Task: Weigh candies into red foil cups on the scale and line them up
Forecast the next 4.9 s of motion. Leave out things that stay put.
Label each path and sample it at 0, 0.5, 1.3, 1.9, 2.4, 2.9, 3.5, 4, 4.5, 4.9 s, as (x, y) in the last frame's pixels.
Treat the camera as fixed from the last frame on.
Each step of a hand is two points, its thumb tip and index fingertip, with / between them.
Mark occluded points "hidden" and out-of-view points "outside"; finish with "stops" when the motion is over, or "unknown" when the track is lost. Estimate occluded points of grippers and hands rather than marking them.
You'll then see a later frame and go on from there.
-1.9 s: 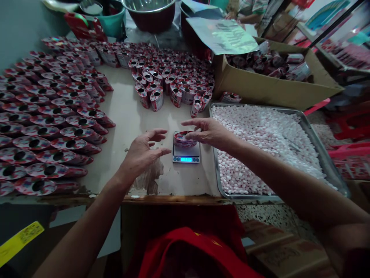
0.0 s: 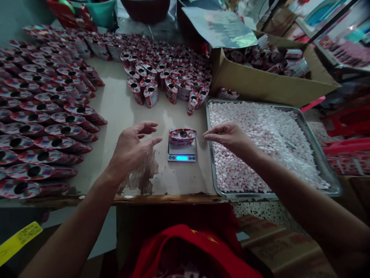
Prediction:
red foil cup: (183, 137) (183, 137) (183, 137) (103, 93) (93, 105) stops
red foil cup: (135, 90) (135, 90) (135, 90) (135, 90) (135, 92) (186, 137) (183, 138) stops
handful of white candies: hidden hidden hidden hidden (268, 120) (238, 127) (200, 126) (193, 123) (222, 119) (244, 117)
left hand: (163, 138)/(159, 126) (154, 139)/(150, 130) (163, 141)/(159, 126) (112, 102)/(114, 95) (139, 94)/(132, 79) (192, 142)/(193, 127) (150, 128)/(150, 117) (144, 130)/(140, 115) (150, 137)/(146, 118) (159, 136)/(157, 118)
right hand: (202, 137)/(202, 137) (190, 144)/(194, 145) (222, 117)/(218, 118) (250, 121)/(246, 119) (262, 118)/(263, 109) (232, 114)/(233, 120) (191, 136)/(193, 133) (189, 131)/(187, 131) (185, 140)/(179, 136) (236, 115)/(239, 103)

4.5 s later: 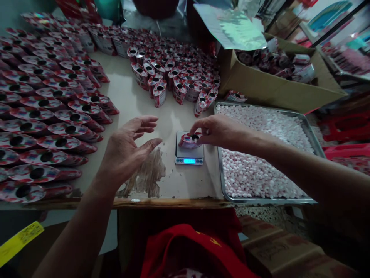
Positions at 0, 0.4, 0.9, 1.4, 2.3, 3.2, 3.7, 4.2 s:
red foil cup: (190, 141) (190, 141) (190, 141) (190, 141) (190, 141) (193, 140) (192, 138) (107, 94)
handful of white candies: (235, 124) (257, 122) (216, 130) hidden hidden hidden hidden hidden
left hand: (162, 140)/(158, 120) (172, 139)/(169, 120) (179, 141)/(178, 123) (184, 145)/(185, 129) (167, 194)/(168, 193) (198, 135)/(200, 127) (200, 132)/(203, 126) (219, 125)/(221, 119)
right hand: (196, 143)/(190, 139) (248, 120)/(253, 107) (211, 134)/(209, 127) (200, 136)/(192, 138) (199, 141)/(205, 139) (292, 113)/(298, 116) (275, 137)/(275, 136) unknown

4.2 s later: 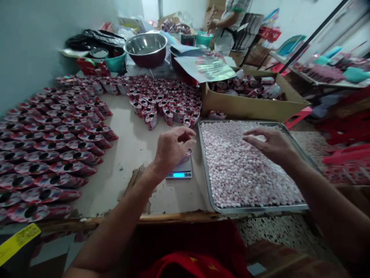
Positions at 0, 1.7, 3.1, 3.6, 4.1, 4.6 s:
red foil cup: (151, 121) (150, 119) (182, 157) (182, 157) (198, 145) (231, 139)
handful of white candies: hidden hidden (273, 139) (255, 144) hidden hidden
left hand: (195, 140)/(196, 136) (152, 120)/(147, 115) (154, 158)/(150, 147) (164, 160)/(160, 143) (194, 146)/(199, 141) (226, 137)/(230, 138)

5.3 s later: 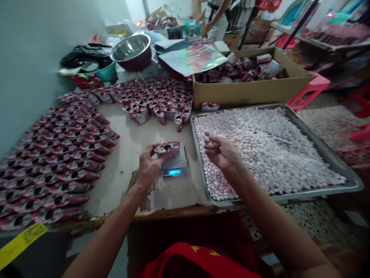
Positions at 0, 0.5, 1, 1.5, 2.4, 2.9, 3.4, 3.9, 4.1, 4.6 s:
handful of white candies: (209, 144) (193, 147) (186, 146) (174, 145) (194, 138) (171, 147) (190, 138) (209, 130) (236, 133) (206, 137)
left hand: (173, 153)/(165, 145) (148, 158)/(143, 148) (140, 157)/(130, 144) (162, 162)/(152, 144) (155, 164)/(149, 148) (151, 170)/(145, 153) (156, 165)/(150, 148) (151, 166)/(146, 149) (155, 165)/(151, 148) (157, 164)/(152, 146)
right hand: (207, 138)/(207, 133) (193, 142)/(186, 140) (180, 140)/(176, 140) (161, 141)/(166, 145) (186, 136)/(185, 130) (164, 143)/(165, 144) (153, 154)/(159, 154) (193, 123)/(197, 124) (230, 127)/(230, 123) (197, 132)/(200, 136)

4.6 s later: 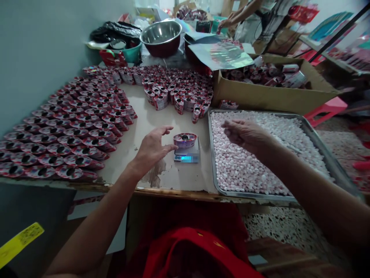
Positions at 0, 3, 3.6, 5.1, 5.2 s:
handful of white candies: (229, 128) (286, 124) (200, 126) hidden (233, 122)
left hand: (175, 146)/(173, 128) (165, 138)/(168, 121) (165, 146)/(166, 134) (140, 84)/(137, 85) (158, 98)/(151, 97)
right hand: (221, 122)/(223, 126) (282, 119)/(286, 119) (189, 132)/(196, 134) unknown

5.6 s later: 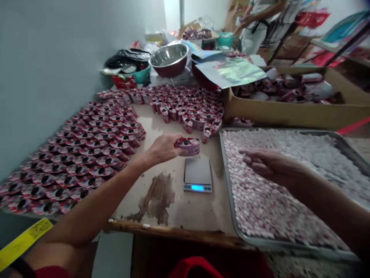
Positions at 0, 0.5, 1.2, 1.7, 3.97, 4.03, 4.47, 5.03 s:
red foil cup: (187, 147) (195, 165) (195, 165) (195, 165) (123, 101) hidden hidden hidden
red foil cup: (165, 114) (165, 114) (165, 114) (165, 114) (165, 114) (165, 114) (160, 111) (200, 169)
handful of white candies: (250, 159) (219, 160) (209, 159) (209, 156) hidden hidden hidden hidden
left hand: (185, 150)/(184, 142) (181, 172)/(181, 151) (167, 161)/(163, 150) (190, 174)/(183, 153) (136, 97)/(132, 100) (138, 99)/(134, 100) (169, 118)/(164, 109) (195, 173)/(203, 166)
right hand: (242, 156)/(244, 153) (214, 167)/(212, 161) (194, 155)/(201, 157) (199, 150)/(200, 150) unknown

